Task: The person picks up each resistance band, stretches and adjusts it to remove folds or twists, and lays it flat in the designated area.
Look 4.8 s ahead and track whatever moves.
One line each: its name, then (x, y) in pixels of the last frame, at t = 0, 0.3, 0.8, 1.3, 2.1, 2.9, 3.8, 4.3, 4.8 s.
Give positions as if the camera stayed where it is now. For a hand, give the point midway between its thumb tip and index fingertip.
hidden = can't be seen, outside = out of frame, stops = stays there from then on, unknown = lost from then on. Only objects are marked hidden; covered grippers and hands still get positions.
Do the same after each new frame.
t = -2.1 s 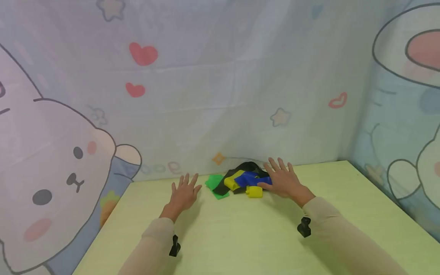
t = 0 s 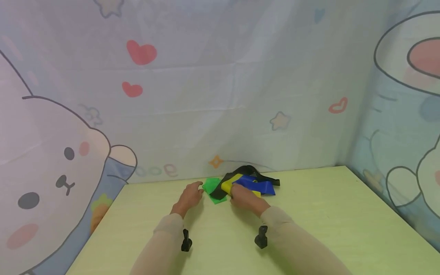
right hand: (230, 196) (225, 196) (224, 199) (223, 197) (224, 187) (223, 203) (215, 212) (216, 208) (219, 185)

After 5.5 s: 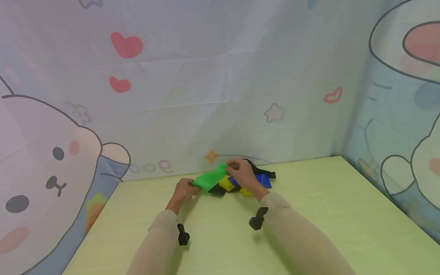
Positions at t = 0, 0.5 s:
green resistance band: (210, 178) (211, 169)
right hand: (224, 165) (226, 153)

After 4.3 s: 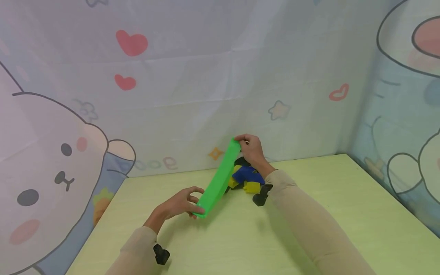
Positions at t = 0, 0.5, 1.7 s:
left hand: (204, 197) (204, 203) (206, 217)

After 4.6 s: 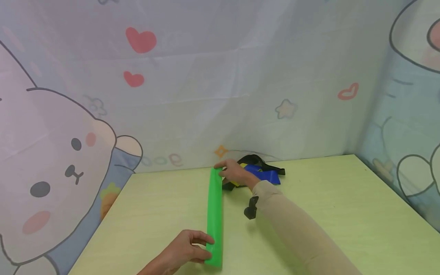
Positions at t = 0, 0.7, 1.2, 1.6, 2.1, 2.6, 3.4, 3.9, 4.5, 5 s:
green resistance band: (215, 217) (214, 225) (215, 227) (216, 222) (217, 220) stops
left hand: (212, 242) (211, 250) (213, 252) (214, 246) (212, 242) (213, 238) (212, 240) stops
right hand: (215, 168) (215, 176) (216, 180) (216, 178) (219, 177) (219, 176) stops

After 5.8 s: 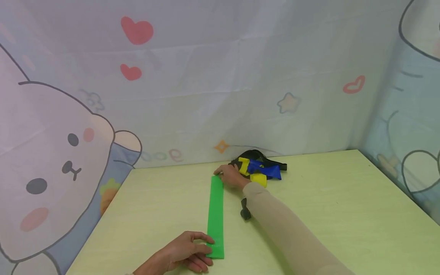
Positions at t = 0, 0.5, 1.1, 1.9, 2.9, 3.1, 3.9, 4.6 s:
left hand: (213, 240) (212, 241) (212, 236) (211, 222) (210, 195) (210, 190) (210, 180) (217, 178)
right hand: (216, 172) (216, 172) (215, 170) (217, 166) (223, 162) (226, 161) (235, 157) (234, 158)

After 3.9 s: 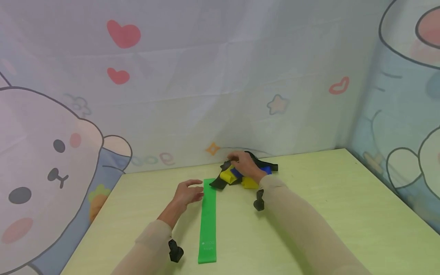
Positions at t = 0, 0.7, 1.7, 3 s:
black resistance band: (221, 176) (221, 176) (224, 171) (243, 176)
left hand: (202, 183) (210, 180) (215, 181) (233, 186)
right hand: (228, 158) (226, 160) (229, 164) (239, 164)

